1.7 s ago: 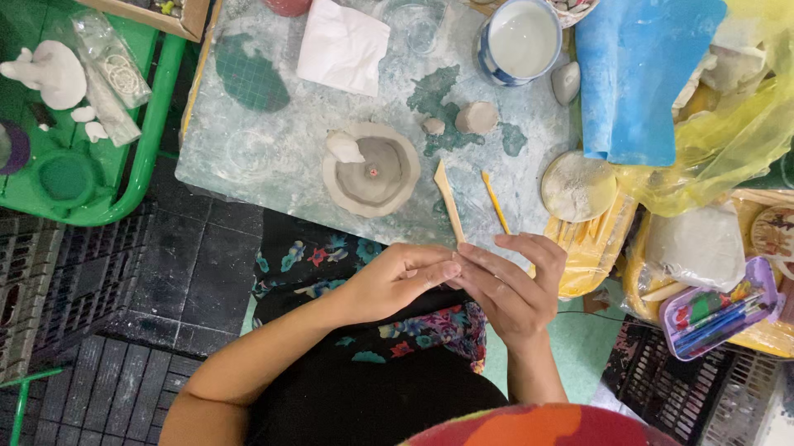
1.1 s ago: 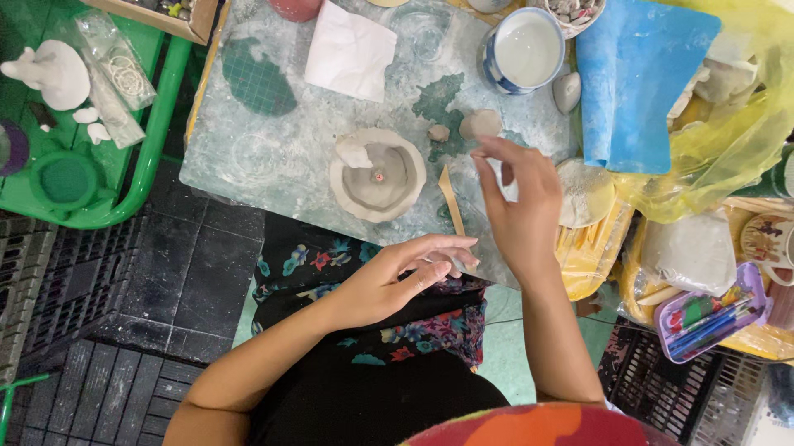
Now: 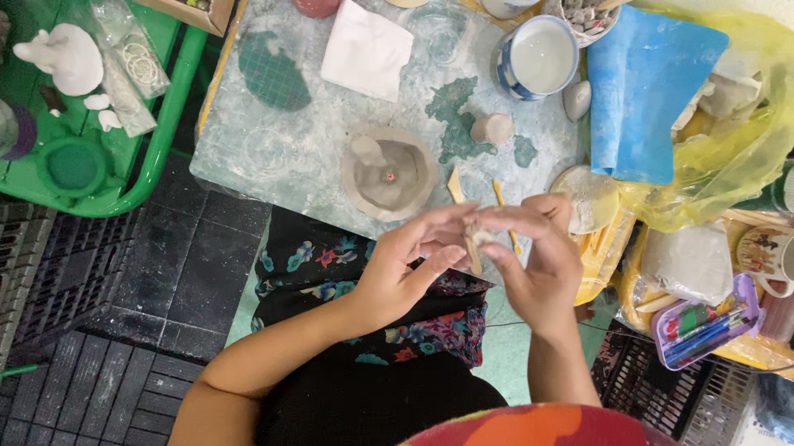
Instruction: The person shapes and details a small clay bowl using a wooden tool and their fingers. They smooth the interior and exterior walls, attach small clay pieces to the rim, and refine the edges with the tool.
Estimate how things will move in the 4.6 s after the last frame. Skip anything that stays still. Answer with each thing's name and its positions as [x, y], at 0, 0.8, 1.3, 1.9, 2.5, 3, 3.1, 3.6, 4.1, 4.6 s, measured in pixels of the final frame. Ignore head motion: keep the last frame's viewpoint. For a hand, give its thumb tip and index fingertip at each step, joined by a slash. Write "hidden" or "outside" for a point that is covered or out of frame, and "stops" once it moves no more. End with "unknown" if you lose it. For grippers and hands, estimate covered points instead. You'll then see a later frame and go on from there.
flat wooden modeling tool: [465, 221] [465, 221] [465, 221] [482, 209] [502, 206] [500, 201] [507, 201] [504, 234] [533, 238] [660, 49]
small gray clay lump: [479, 234] [492, 275] [511, 180] [497, 157] stops
left hand: [459, 253]/[473, 208] [480, 278]/[493, 266] [427, 281]/[434, 247] [396, 237]/[324, 116] [396, 232]/[343, 113] [387, 228]/[335, 142] [397, 233]/[363, 172] [459, 232]/[467, 206] [504, 249]/[511, 202] [474, 244]/[483, 193]
right hand: [472, 242]/[484, 215] [480, 277]/[501, 266] [509, 186]/[513, 174] [479, 212]/[490, 205] [529, 203]/[519, 193] [524, 202]/[527, 200] [547, 198]/[541, 198] [538, 245]/[534, 236] [524, 233]/[526, 219] [623, 26]/[630, 15]

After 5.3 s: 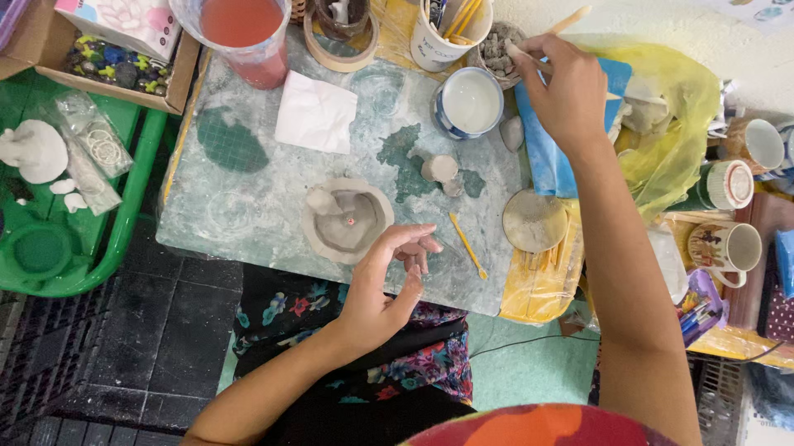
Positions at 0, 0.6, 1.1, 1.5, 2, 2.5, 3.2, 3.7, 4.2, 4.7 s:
flat wooden modeling tool: [556, 74] [571, 78] [590, 86] [583, 81] [573, 74] [569, 74] [550, 56] [558, 77] [543, 74] [538, 69]
left hand: [417, 273]/[430, 226] [416, 277]/[432, 230] [419, 278]/[436, 232] [413, 277]/[431, 229] [437, 272]/[455, 231] [437, 274]/[457, 233] [439, 275]/[459, 235] stops
right hand: [519, 58]/[526, 51] [522, 51]/[538, 60] [529, 56]/[529, 55] [546, 53]/[528, 36] [526, 52]/[527, 49] [526, 53]/[525, 51] [542, 48]/[535, 38] [524, 56]/[541, 62] [529, 66]/[552, 62] [537, 70]/[526, 40]

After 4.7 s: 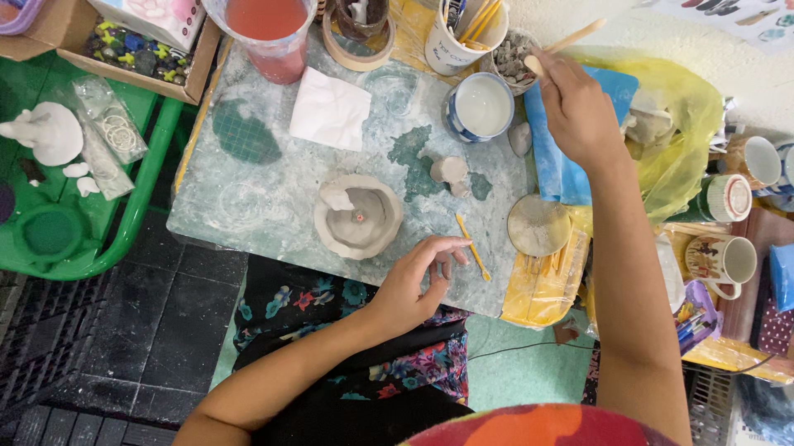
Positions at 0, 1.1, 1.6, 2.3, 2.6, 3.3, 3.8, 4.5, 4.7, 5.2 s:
flat wooden modeling tool: [548, 79] [545, 66] [553, 72] [563, 80] [567, 84] [580, 85] [576, 76] [484, 248] [505, 220] [477, 232]
left hand: [444, 280]/[468, 242] [441, 281]/[468, 242] [444, 282]/[468, 243] [444, 283]/[469, 244] [444, 281]/[467, 244] [443, 281]/[468, 244] [442, 282]/[469, 243] [267, 197]/[296, 153] [280, 188]/[322, 149] [285, 181]/[331, 151]
right hand: [545, 81]/[535, 52] [544, 68]/[532, 39] [550, 57]/[540, 56] [538, 58]/[548, 68] [529, 61]/[544, 68] [541, 55]/[554, 73] [533, 57]/[552, 79] [502, 239]/[488, 232] [491, 252]/[469, 229] [445, 226]/[457, 226]

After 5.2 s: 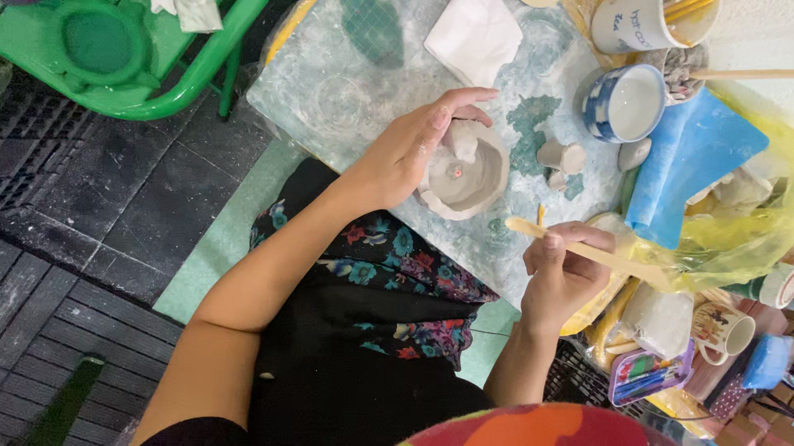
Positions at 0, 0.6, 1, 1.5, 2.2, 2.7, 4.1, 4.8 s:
flat wooden modeling tool: [589, 253] [529, 191] [521, 185] [506, 198] [505, 203] [492, 220] [480, 217] [490, 220]
left hand: [444, 110]/[491, 94] [441, 109]/[493, 93] [439, 108]/[493, 96] [439, 108]/[490, 95] [442, 111]/[491, 97] [446, 114]/[489, 100] [456, 115]/[497, 104] [457, 117]/[497, 109]
right hand: [556, 232]/[565, 236] [506, 177]/[525, 178] [490, 171]/[514, 172] [472, 184]/[505, 186] [482, 198]/[509, 198] [471, 223]/[496, 218] [461, 199]/[480, 201] [465, 205]/[488, 207]

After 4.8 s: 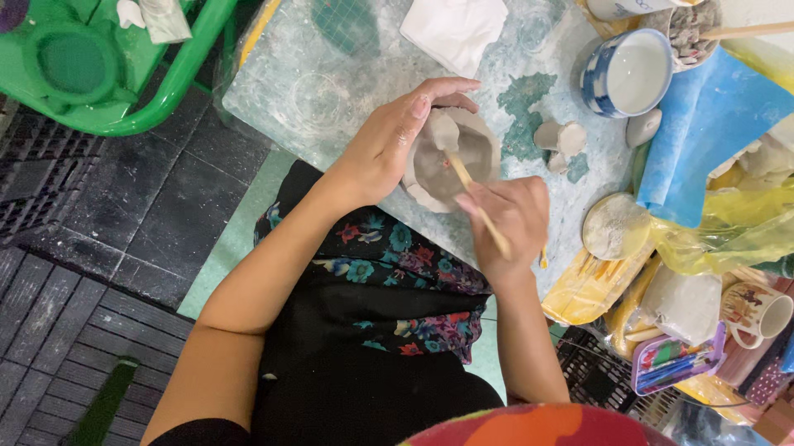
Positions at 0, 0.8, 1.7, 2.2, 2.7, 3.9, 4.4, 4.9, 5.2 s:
flat wooden modeling tool: [478, 206] [442, 201] [454, 201] [501, 203] [494, 192] [515, 173] [528, 165] [536, 142] [526, 136]
left hand: [423, 100]/[473, 87] [418, 99]/[471, 86] [377, 131]/[435, 78] [379, 126]/[437, 79] [397, 118]/[441, 88] [393, 120]/[440, 90] [393, 118]/[441, 89] [394, 115]/[444, 90] [399, 114]/[440, 89]
right hand: [451, 192]/[474, 192] [425, 182]/[437, 174] [436, 184]/[451, 187] [498, 191]/[496, 200] [489, 184]/[504, 183] [493, 176]/[505, 164] [510, 175]/[515, 160] [511, 160]/[521, 135] [494, 159]/[504, 125]

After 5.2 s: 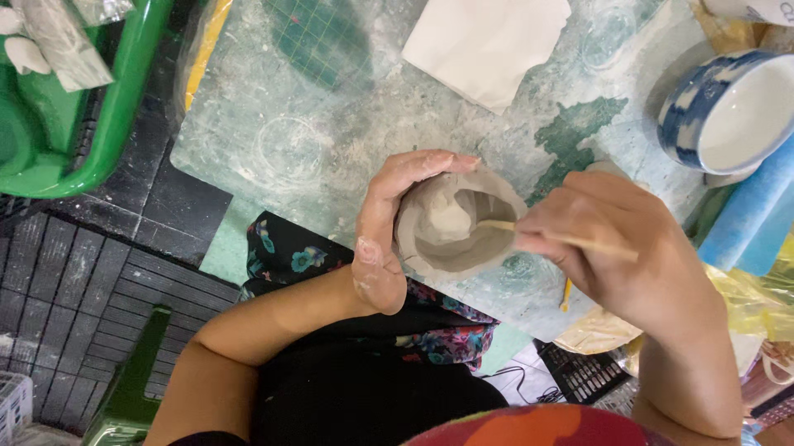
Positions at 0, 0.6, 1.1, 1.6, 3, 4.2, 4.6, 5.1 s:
flat wooden modeling tool: [555, 238] [572, 264] [523, 319] [482, 302] [475, 306] [548, 279] [552, 236] [557, 262]
left hand: [363, 239]/[437, 162] [364, 248]/[436, 175] [361, 261]/[437, 176] [355, 268]/[433, 179] [353, 269]/[430, 182] [344, 270]/[427, 179] [344, 277]/[426, 180] [349, 269]/[430, 183]
right hand: [507, 256]/[524, 221] [527, 261]/[561, 243] [524, 316]/[536, 302] [460, 272]/[480, 283] [460, 305]/[478, 311] [558, 280]/[561, 274] [543, 230]/[539, 222] [561, 255]/[556, 253]

